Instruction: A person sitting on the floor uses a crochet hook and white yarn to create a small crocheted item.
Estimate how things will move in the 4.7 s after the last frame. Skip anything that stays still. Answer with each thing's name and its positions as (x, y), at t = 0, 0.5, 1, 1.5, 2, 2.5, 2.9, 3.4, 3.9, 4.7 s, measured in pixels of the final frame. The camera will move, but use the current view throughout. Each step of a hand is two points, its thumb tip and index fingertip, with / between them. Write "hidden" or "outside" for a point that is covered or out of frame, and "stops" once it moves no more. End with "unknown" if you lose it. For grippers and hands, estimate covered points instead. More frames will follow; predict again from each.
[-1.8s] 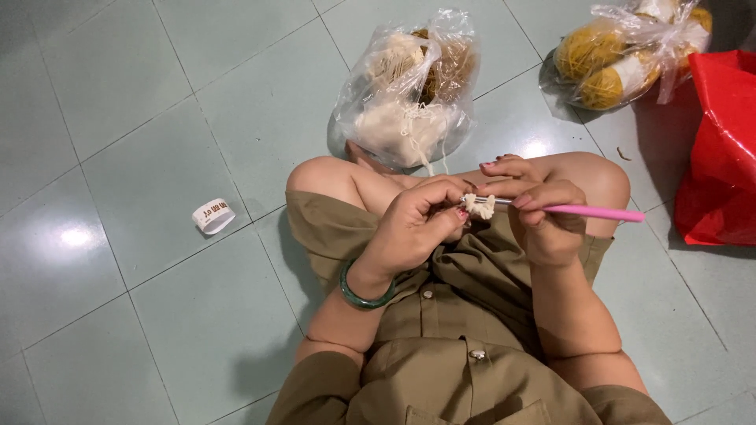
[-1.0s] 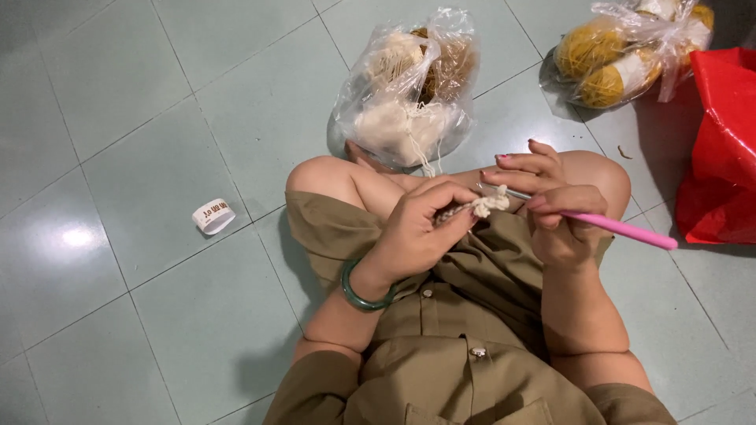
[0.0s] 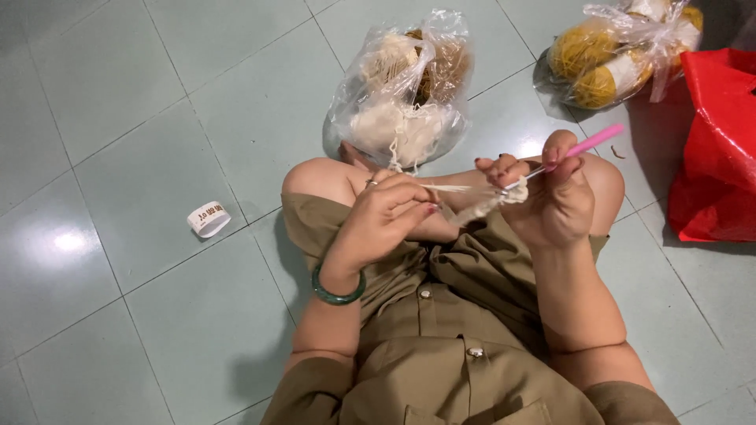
pink-handled crochet hook: (561, 157) (537, 153) (530, 163) (540, 180) (544, 183) (533, 169) (555, 186) (548, 193) (543, 188) (519, 256)
small white yarn crochet piece: (499, 198) (474, 194) (493, 210) (473, 197) (466, 195) (463, 200) (455, 204) (452, 200) (450, 198) (471, 194)
left hand: (433, 206)/(435, 206) (426, 213)/(413, 189) (475, 214)/(464, 191) (455, 204)/(467, 169) (467, 206)/(469, 169) (460, 206)/(472, 173) (447, 207)/(460, 187) (442, 200)/(454, 190) (445, 197)/(456, 194) (466, 197)/(467, 157)
right hand: (583, 163)/(553, 162) (539, 159)/(523, 163) (540, 158)/(521, 166) (534, 191)/(512, 185) (538, 197)/(515, 186) (541, 177)/(516, 172) (531, 202)/(511, 192) (504, 203)/(496, 195) (500, 196)/(491, 190) (472, 223)/(483, 222)

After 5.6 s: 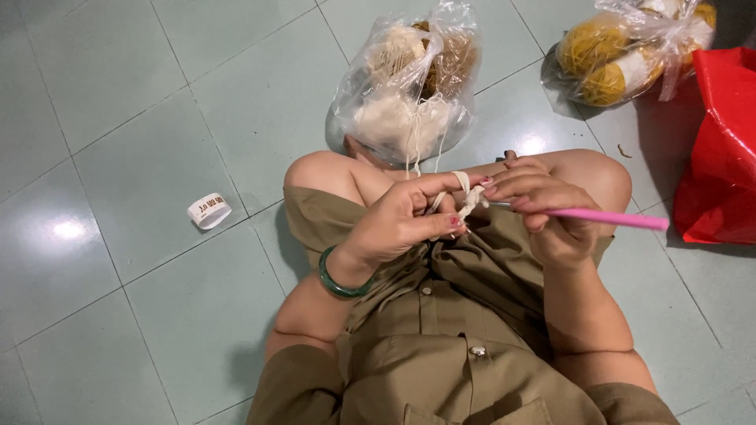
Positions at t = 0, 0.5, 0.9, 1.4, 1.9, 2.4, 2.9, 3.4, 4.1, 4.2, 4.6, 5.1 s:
pink-handled crochet hook: (572, 214) (560, 179) (563, 176) (560, 160) (545, 213) (544, 228) (550, 227) (552, 212) (548, 192) (548, 192) (543, 205) (529, 240)
small white yarn crochet piece: (471, 201) (466, 188) (470, 189) (474, 192) (464, 196) (476, 201) (482, 209) (484, 204) (476, 196) (483, 198) (475, 198) (487, 208)
left hand: (461, 218)/(476, 177) (450, 198)/(465, 198) (453, 201)/(468, 201) (453, 204)/(472, 203) (451, 194)/(457, 204) (462, 211)/(457, 223) (470, 205)/(484, 202) (468, 203)/(482, 193) (463, 214)/(468, 191) (457, 202)/(468, 185) (467, 196)/(474, 170) (491, 201)/(495, 183)
right hand: (532, 226)/(517, 208) (529, 190)/(516, 180) (537, 188)/(523, 173) (553, 172)/(531, 163) (514, 224)/(498, 210) (525, 242)/(499, 224) (533, 242)/(507, 224) (543, 225)/(511, 210) (542, 204)/(511, 196) (542, 206)/(511, 199) (527, 215)/(503, 204) (507, 238)/(499, 216)

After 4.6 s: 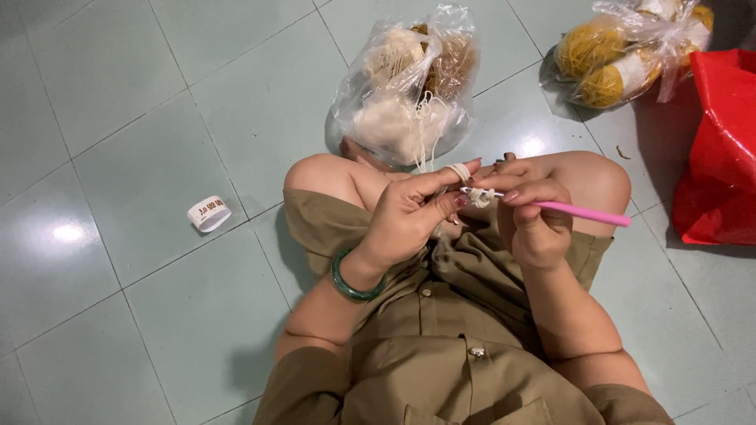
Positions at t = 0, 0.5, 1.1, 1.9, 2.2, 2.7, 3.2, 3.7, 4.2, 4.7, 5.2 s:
pink-handled crochet hook: (546, 205) (531, 241) (548, 220) (566, 226) (558, 230) (553, 233) (561, 213) (546, 207) (539, 202) (548, 181) (541, 178)
small white yarn crochet piece: (478, 198) (490, 208) (480, 202) (475, 216) (468, 205) (467, 211) (465, 217) (473, 198) (487, 203) (489, 192) (480, 198)
left hand: (470, 196)/(478, 170) (494, 202)/(498, 184) (466, 205)/(474, 173) (460, 203)/(467, 190) (479, 220)/(472, 171) (480, 219)/(480, 175) (469, 222)/(485, 182) (488, 213)/(489, 186) (491, 200)/(489, 176) (481, 203)/(478, 170) (467, 202)/(471, 180)
right hand: (530, 216)/(506, 204) (509, 239)/(502, 216) (526, 229)/(508, 214) (551, 241)/(526, 226) (535, 241)/(514, 224) (526, 247)/(511, 231) (553, 226)/(529, 216) (523, 210)/(505, 198) (519, 213)/(501, 196) (539, 190)/(522, 179) (547, 186)/(521, 180)

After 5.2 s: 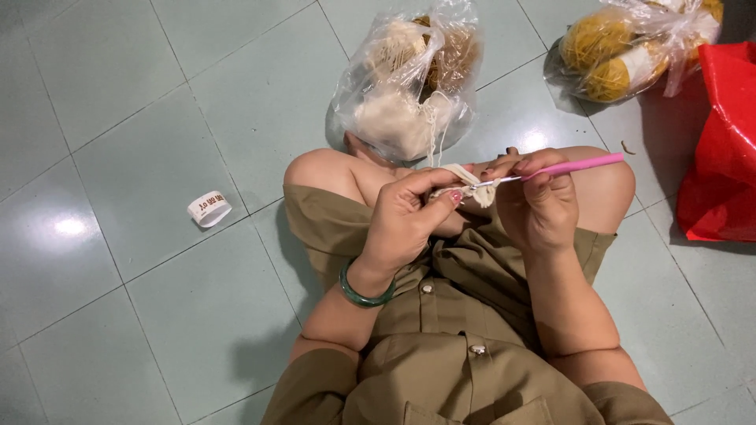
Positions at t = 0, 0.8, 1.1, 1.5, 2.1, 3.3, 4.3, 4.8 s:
pink-handled crochet hook: (541, 172) (536, 154) (529, 157) (543, 170) (536, 164) (547, 157) (555, 167) (549, 177)
small white yarn crochet piece: (478, 194) (474, 190) (475, 190) (463, 196) (472, 198) (475, 190) (471, 186) (467, 184)
left hand: (465, 198)/(470, 176) (461, 195)/(469, 176) (461, 198)/(464, 179) (456, 194)/(461, 173) (457, 194)/(464, 182) (449, 187)/(460, 180) (458, 203)/(462, 170) (460, 183)/(455, 145)
right hand: (547, 181)/(521, 175) (539, 157)/(517, 156) (536, 156)/(511, 153) (538, 172)/(515, 170) (535, 163)/(510, 167) (548, 163)/(525, 159) (527, 180)/(510, 172) (523, 187)/(506, 176)

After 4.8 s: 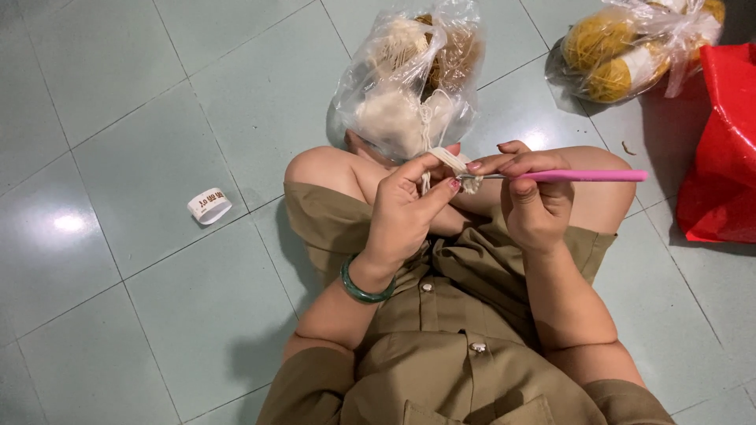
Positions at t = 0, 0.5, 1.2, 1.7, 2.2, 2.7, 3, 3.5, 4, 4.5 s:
pink-handled crochet hook: (552, 176) (544, 170) (549, 173) (553, 177) (514, 155) (495, 160) (495, 161) (495, 161) (496, 163) (508, 160)
left hand: (461, 182)/(457, 143) (460, 178)/(459, 147) (454, 183)/(457, 169) (458, 188)/(464, 180) (465, 184)/(465, 180) (464, 170)/(470, 164) (464, 175)/(471, 163) (465, 177)/(467, 174) stops
right hand: (525, 186)/(508, 175) (524, 176)/(506, 168) (530, 174)/(511, 171) (535, 179)/(516, 175) (516, 160)/(499, 162) (505, 151)/(485, 158) (504, 154)/(484, 159) (501, 159)/(482, 162) stops

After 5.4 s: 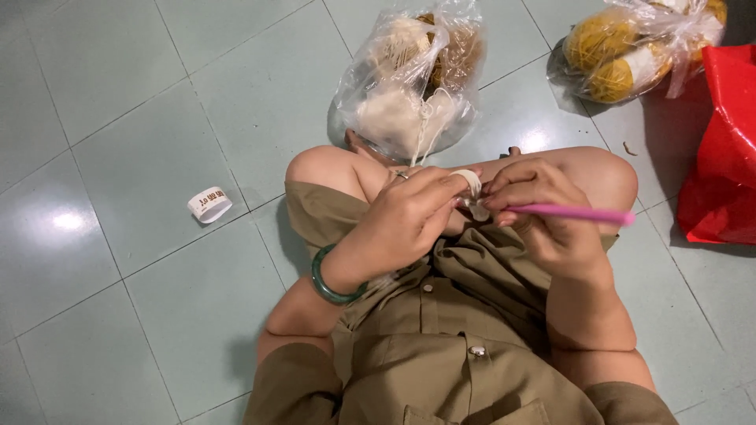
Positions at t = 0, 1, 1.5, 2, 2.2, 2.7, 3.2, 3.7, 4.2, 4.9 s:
pink-handled crochet hook: (546, 210) (525, 246) (568, 211) (567, 176) (567, 179) (576, 181) (576, 170) (548, 212) (542, 240) (560, 200)
small white yarn crochet piece: (475, 207) (499, 208) (475, 188) (475, 184) (473, 185) (478, 190) (486, 195) (479, 196) (480, 201) (496, 198)
left hand: (456, 198)/(479, 181) (500, 211)/(494, 174) (469, 197)/(471, 166) (470, 200)/(473, 178) (462, 197)/(467, 183) (467, 199)/(470, 190) (465, 199)/(467, 193) (463, 195)/(469, 178) (481, 205)/(482, 173) (476, 198)/(480, 179)
right hand: (496, 214)/(493, 205) (485, 224)/(496, 225) (527, 217)/(507, 198) (547, 184)/(522, 172) (545, 187)/(523, 175) (545, 191)/(528, 176) (567, 185)/(532, 169) (519, 221)/(504, 201) (502, 245)/(493, 222) (544, 216)/(522, 199)

